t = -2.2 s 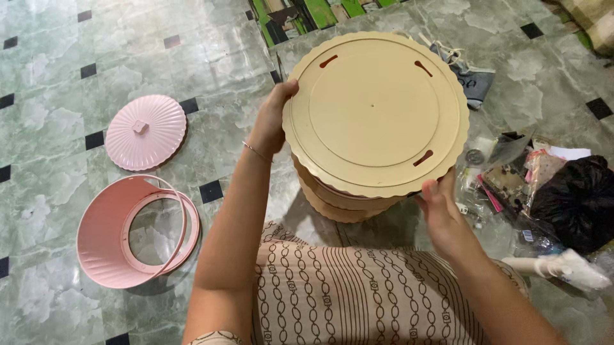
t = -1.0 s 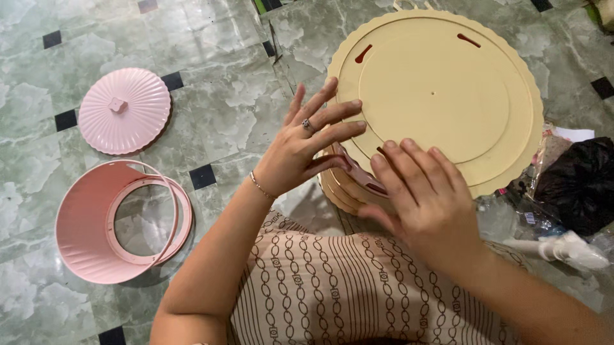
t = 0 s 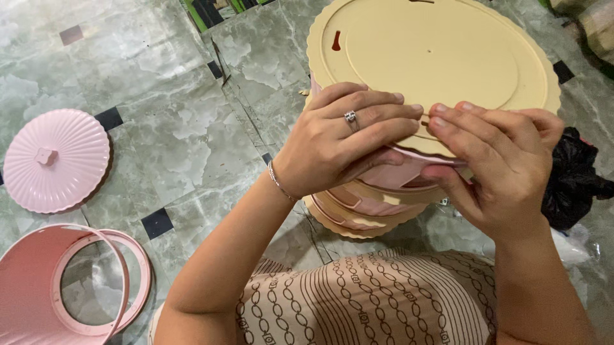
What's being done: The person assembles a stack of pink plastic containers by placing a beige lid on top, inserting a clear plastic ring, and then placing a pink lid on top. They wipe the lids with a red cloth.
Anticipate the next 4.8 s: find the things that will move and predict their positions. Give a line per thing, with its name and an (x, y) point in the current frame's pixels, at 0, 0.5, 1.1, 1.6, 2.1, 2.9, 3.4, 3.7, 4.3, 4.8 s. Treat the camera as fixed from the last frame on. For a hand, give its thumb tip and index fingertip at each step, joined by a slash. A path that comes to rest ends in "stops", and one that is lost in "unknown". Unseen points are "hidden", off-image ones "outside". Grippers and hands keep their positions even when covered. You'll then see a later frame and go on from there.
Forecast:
stack of pink containers with beige scalloped lid: (422, 91) (426, 91) (435, 94) (431, 108) (437, 113) (441, 114) (446, 124) (440, 109) (434, 89) (442, 99)
left hand: (401, 157)/(414, 121) (401, 161)/(420, 128) (402, 158)/(421, 132) (422, 148)/(438, 95) (428, 131)/(447, 93) (435, 109)/(443, 93) (411, 183)/(433, 155) (426, 115)/(444, 80) (446, 45)/(442, 35) (445, 94)/(435, 86)
right hand: (418, 167)/(436, 124) (421, 163)/(432, 136) (428, 168)/(431, 141) (436, 145)/(457, 94) (441, 125)/(457, 94) (450, 129)/(460, 93) (450, 195)/(458, 157) (438, 131)/(465, 74) (456, 70)/(472, 45) (445, 112)/(463, 89)

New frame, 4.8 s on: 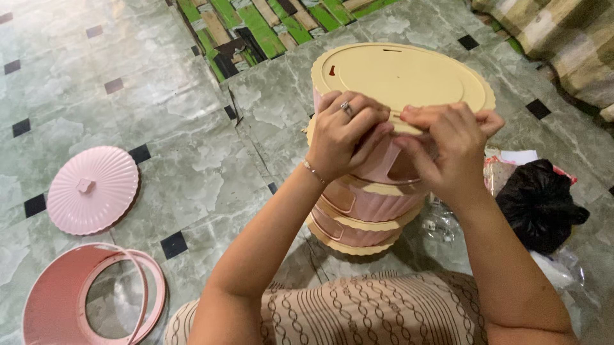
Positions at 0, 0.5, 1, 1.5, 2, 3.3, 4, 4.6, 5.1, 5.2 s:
stack of pink containers with beige scalloped lid: (389, 129) (390, 170) (388, 184) (395, 169) (378, 184) (374, 182) (373, 188) stops
pink ribbed open container: (94, 299) (94, 299) (94, 299) (94, 299) (94, 299) (94, 299) (116, 292) (97, 171) (175, 119) (182, 157)
left hand: (387, 126)/(380, 121) (304, 168)/(287, 142) (304, 137)/(309, 125) (319, 182)/(297, 157) (294, 178)/(292, 140) (282, 149)/(292, 142) (114, 338)/outside (61, 264)/(69, 254) (121, 189)/(130, 187) (143, 209)/(148, 206)
right hand: (395, 139)/(405, 121) (378, 256)/(386, 227) (389, 183)/(402, 126) (466, 105)/(457, 95) (465, 168)/(446, 154) (458, 191)/(475, 170) (394, 199)/(404, 153) (453, 167)/(460, 143) (595, 187)/(584, 198) outside/(604, 236)

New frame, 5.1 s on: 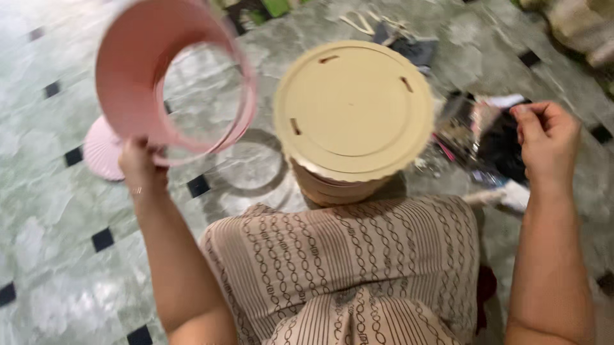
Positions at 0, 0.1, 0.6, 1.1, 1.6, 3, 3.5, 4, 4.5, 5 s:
pink ribbed open container: (176, 79) (187, 115) (200, 163) stops
red checked cloth: (485, 292) (485, 292) (487, 248) (488, 192) (373, 104) (369, 142) (332, 131) (329, 128) (336, 139) (365, 117)
left hand: (137, 139)/(144, 137) (157, 159)/(160, 157) (164, 182)/(158, 176) (268, 103)/(262, 97) (265, 105)/(266, 95) (267, 109)/(255, 99) (244, 118)/(257, 96) (240, 123)/(259, 94) (233, 121)/(265, 98) (291, 117)/(256, 105)
right hand: (520, 109)/(513, 120) (551, 141)/(535, 154) (452, 262)/(472, 256) (524, 197)/(508, 163) (299, 66)/(297, 49) (361, 135)/(361, 103) (272, 87)/(266, 67) (270, 109)/(263, 97) (291, 142)/(272, 137) (322, 60)/(326, 44)

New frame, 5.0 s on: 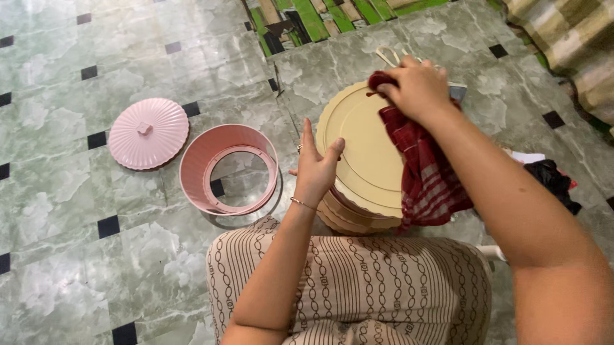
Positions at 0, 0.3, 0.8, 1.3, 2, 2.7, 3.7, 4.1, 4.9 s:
stack of pink containers with beige scalloped lid: (382, 155) (382, 155) (382, 155) (382, 155) (382, 155) (382, 155) (384, 147) (387, 155) (399, 187)
pink ribbed open container: (229, 170) (229, 170) (229, 170) (229, 170) (229, 169) (234, 179) (235, 206) (235, 206) (231, 178)
red checked cloth: (422, 158) (456, 174) (442, 242) outside outside stops
left hand: (340, 141)/(305, 122) (330, 136)/(308, 118) (329, 132)/(303, 117) (366, 176)/(347, 142) (206, 183)/(190, 192) (195, 187)/(184, 194) (352, 115)/(363, 108) (346, 155)/(358, 144) (192, 203)/(201, 204)
right hand: (378, 91)/(384, 77) (437, 123)/(444, 109) (403, 210)/(410, 188) (479, 267)/(478, 235) (492, 269)/(512, 259) (415, 224)/(422, 201) (418, 124)/(406, 110) (421, 157)/(411, 145) (460, 197)/(461, 183)

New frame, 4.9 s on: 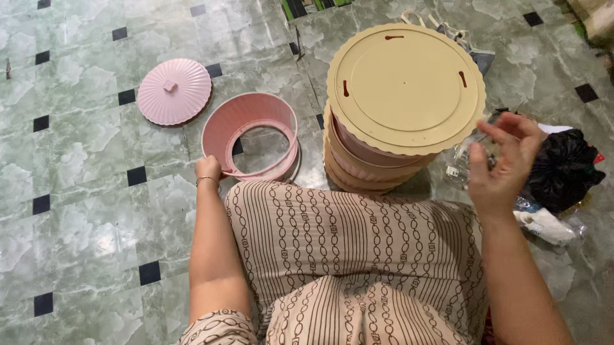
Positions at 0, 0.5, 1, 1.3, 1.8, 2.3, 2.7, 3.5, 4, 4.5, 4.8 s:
pink ribbed open container: (249, 137) (237, 32) (426, 78) (435, 70) (429, 62) (423, 58) (429, 63) (429, 64) (426, 61) (420, 50) (418, 57)
left hand: (212, 158)/(220, 160) (182, 78)/(190, 82) (304, 45)/(309, 34) (312, 41)/(319, 30) (322, 50)/(321, 61) (323, 49)/(318, 62) (332, 63)/(322, 79) (326, 63)/(335, 29) (329, 43)/(339, 17) (331, 49)/(345, 18) (370, 42)/(378, 13)
right hand: (473, 147)/(476, 132) (533, 125)/(537, 112) outside/(574, 34) (608, 42)/(544, 39) (540, 29)/(520, 37) (522, 16)/(509, 25) (521, 17)/(511, 31) (517, 27)/(508, 56) (517, 42)/(522, 44) (358, 33)/outside (351, 38)/(377, 2)

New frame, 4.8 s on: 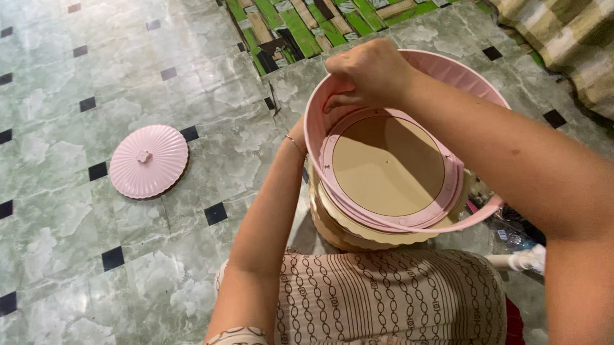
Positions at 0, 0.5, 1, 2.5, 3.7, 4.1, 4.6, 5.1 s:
pink ribbed open container: (403, 144) (406, 147) (417, 143) stops
clear plastic sheet: hidden hidden hidden (520, 217) (530, 190) outside outside outside
left hand: (348, 107)/(352, 80) (333, 117)/(344, 117) (284, 127)/(292, 121) (403, 235)/(404, 207) (388, 276)/(385, 259) (455, 219)/(462, 219) (543, 243)/(548, 229) (513, 213)/(516, 215)

